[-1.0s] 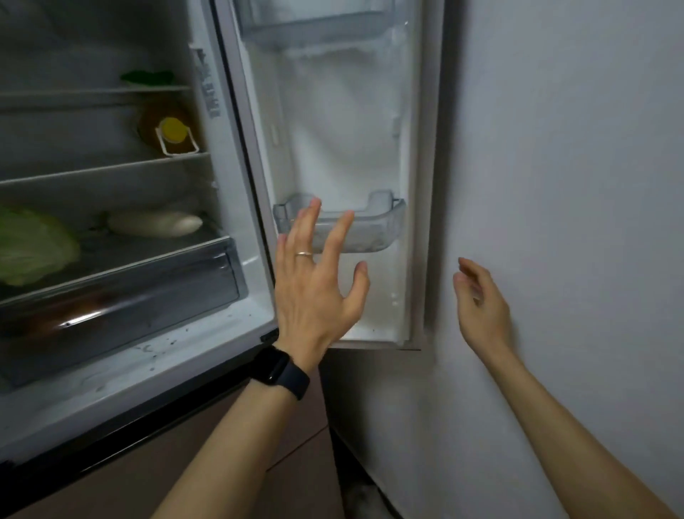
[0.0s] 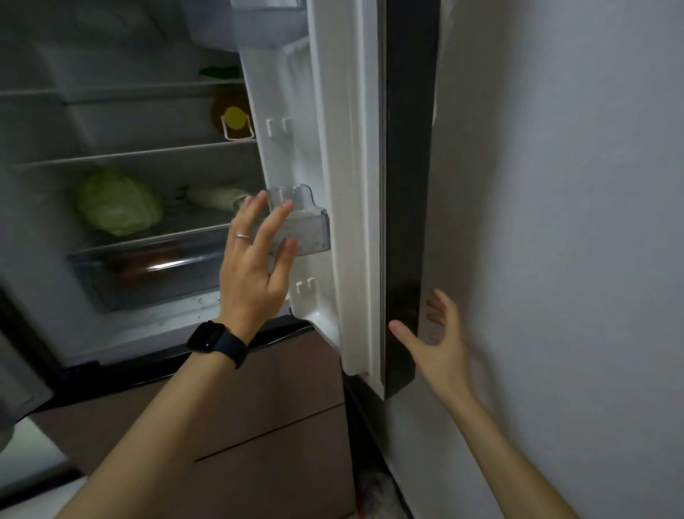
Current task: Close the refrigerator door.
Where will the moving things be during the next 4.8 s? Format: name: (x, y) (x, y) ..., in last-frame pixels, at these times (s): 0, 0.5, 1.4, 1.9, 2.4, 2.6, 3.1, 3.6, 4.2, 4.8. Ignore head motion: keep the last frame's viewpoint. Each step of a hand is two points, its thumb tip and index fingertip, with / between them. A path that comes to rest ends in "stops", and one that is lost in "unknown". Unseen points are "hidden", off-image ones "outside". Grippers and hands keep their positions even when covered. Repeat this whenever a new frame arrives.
beige refrigerator door with green sticker and paper sheet: (342, 182) (225, 196) (203, 158) (96, 290) stops
beige refrigerator door with torn papers and can shelves: (16, 380) (16, 380) (16, 380) (16, 380) (16, 380) (16, 380) outside outside outside outside
left hand: (290, 237)/(284, 202) (202, 252)/(159, 204) (150, 227)/(126, 199) (147, 252)/(132, 218) outside outside outside outside outside (87, 228)/(22, 168)
right hand: (393, 326)/(431, 288) (242, 359)/(284, 287) (175, 325)/(193, 268) (201, 319)/(187, 271) (23, 423)/(13, 391) outside outside outside outside/(74, 328) (96, 336)/(161, 285)

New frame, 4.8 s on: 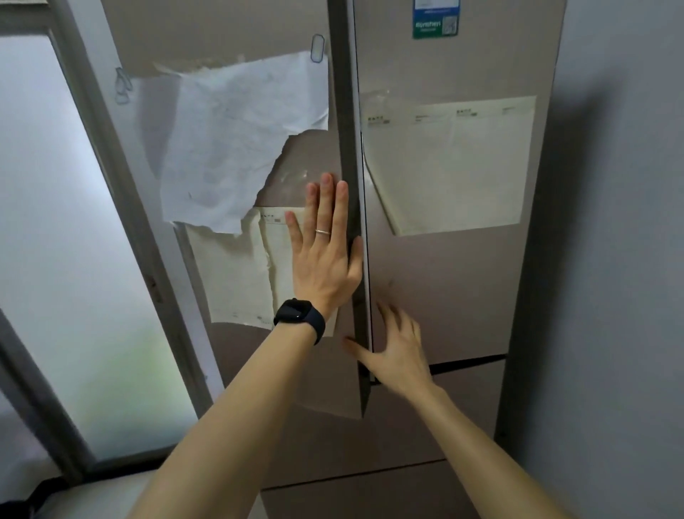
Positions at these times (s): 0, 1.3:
beige refrigerator door with torn papers and can shelves: (262, 198) (253, 214)
left hand: (356, 239)/(335, 186) (373, 210)/(349, 177)
right hand: (344, 337)/(382, 296) (362, 307)/(382, 269)

